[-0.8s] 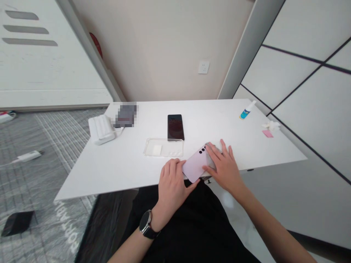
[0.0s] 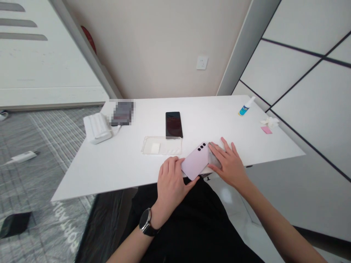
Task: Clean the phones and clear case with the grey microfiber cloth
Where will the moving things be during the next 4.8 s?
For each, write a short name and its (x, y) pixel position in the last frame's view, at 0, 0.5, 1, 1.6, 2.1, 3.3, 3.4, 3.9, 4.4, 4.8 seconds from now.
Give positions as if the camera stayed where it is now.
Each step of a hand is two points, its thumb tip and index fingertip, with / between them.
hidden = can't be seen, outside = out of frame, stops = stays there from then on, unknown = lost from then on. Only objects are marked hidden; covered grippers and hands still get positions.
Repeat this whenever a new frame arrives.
lilac smartphone: (196, 161) (197, 160) (198, 159) (194, 161) (195, 159) (195, 153) (195, 157) (194, 158) (196, 155) (193, 157)
grey microfiber cloth: (214, 156) (212, 165) (200, 167) (211, 149) (202, 151) (189, 163) (202, 149) (205, 148) (189, 168) (195, 159)
left hand: (195, 174)/(184, 160) (196, 175)/(184, 160) (192, 174)/(182, 157) (186, 172)/(187, 162) stops
right hand: (206, 164)/(208, 143) (206, 183)/(202, 159) (197, 176)/(191, 160) (210, 160)/(204, 145) (206, 163)/(193, 151) (199, 172)/(184, 161) (206, 163)/(193, 148) (205, 161)/(195, 146) (195, 174)/(183, 159) (198, 172)/(189, 152)

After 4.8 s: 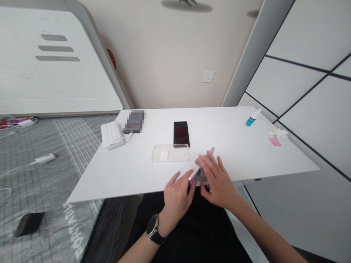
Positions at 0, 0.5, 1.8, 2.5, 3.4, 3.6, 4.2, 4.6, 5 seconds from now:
lilac smartphone: (201, 167) (202, 169) (206, 164) (201, 168) (205, 165) (202, 170) (193, 177) (197, 172) (200, 168)
grey microfiber cloth: (203, 169) (214, 158) (197, 179) (204, 164) (195, 178) (214, 161) (205, 173) (204, 161) (210, 163)
left hand: (192, 182)/(195, 174) (193, 181)/(196, 173) (191, 183)/(196, 177) (191, 182)/(195, 176) (189, 183)/(194, 178) (193, 181)/(196, 173) (196, 175)/(199, 169) unknown
right hand: (205, 183)/(197, 163) (211, 176)/(207, 154) (193, 205)/(187, 180) (194, 199)/(194, 164) (189, 217)/(185, 177) (200, 186)/(203, 156) (202, 179)/(196, 171) (198, 178)/(189, 169) (197, 173)/(199, 158)

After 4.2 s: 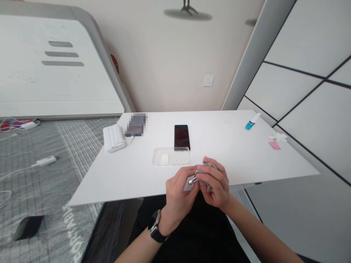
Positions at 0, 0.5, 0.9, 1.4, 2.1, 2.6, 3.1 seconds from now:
lilac smartphone: (194, 180) (198, 174) (201, 171) (194, 176) (197, 170) (198, 168) (199, 172)
grey microfiber cloth: (206, 175) (205, 163) (210, 166) (201, 166) (205, 164) (207, 157) (207, 163)
right hand: (203, 182)/(197, 174) (199, 181)/(190, 171) (198, 176)/(200, 161) (195, 180)/(191, 163) (199, 175)/(196, 157) (200, 176)/(195, 159) (202, 179)/(199, 157)

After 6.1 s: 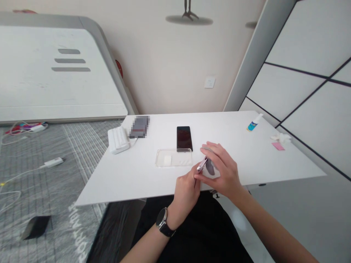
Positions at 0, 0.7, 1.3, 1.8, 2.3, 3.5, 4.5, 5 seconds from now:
lilac smartphone: (201, 167) hidden hidden (201, 168) (206, 169) (209, 169) (211, 165) (210, 168)
grey microfiber cloth: (210, 162) (207, 160) (207, 158) (207, 163) (222, 157) (223, 159) (205, 171) (222, 161)
left hand: (198, 174)/(203, 171) (197, 176)/(201, 180) (196, 177)/(200, 181) (198, 175)/(203, 171) (202, 175)/(204, 169) (202, 176)/(205, 171) (200, 176)/(203, 178) (203, 176)/(206, 170)
right hand: (199, 173)/(198, 158) (198, 175)/(192, 165) (197, 174)/(188, 168) (198, 170)/(198, 155) (218, 159)/(211, 152) (205, 186)/(206, 160) (199, 200)/(198, 169) (208, 185)/(211, 158)

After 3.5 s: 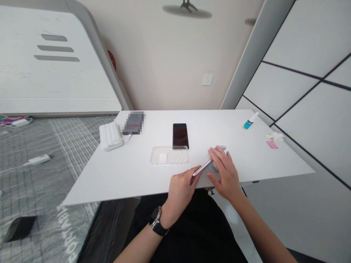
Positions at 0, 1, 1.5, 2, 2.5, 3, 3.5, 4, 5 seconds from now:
grey microfiber cloth: (218, 157) (200, 169) (217, 159) (202, 165) (208, 165) (216, 156) (200, 172) (216, 156) (214, 155)
left hand: (197, 174)/(200, 169) (194, 174)/(198, 176) (198, 173)/(201, 168) (196, 175)/(198, 174) (197, 174)/(200, 171) (197, 174)/(200, 170) (196, 175)/(199, 174) (198, 174)/(201, 170) (198, 175)/(201, 169)
right hand: (200, 184)/(202, 158) (194, 198)/(193, 168) (203, 183)/(206, 156) (195, 198)/(197, 166) (199, 193)/(199, 164) (200, 189)/(202, 160) (200, 198)/(197, 166) (206, 182)/(206, 156) (203, 183)/(202, 159)

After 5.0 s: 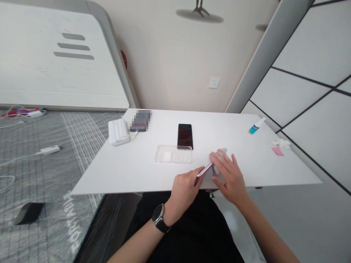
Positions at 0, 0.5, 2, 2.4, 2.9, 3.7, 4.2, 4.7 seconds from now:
grey microfiber cloth: (219, 159) (207, 171) (217, 161) (221, 158) (206, 174) (218, 160) (209, 173) (216, 161)
right hand: (207, 186)/(207, 161) (201, 194)/(201, 165) (207, 185)/(207, 162) (209, 181)/(210, 159) (203, 189)/(202, 165) (205, 184)/(207, 160) (200, 196)/(200, 166) (203, 184)/(204, 159)

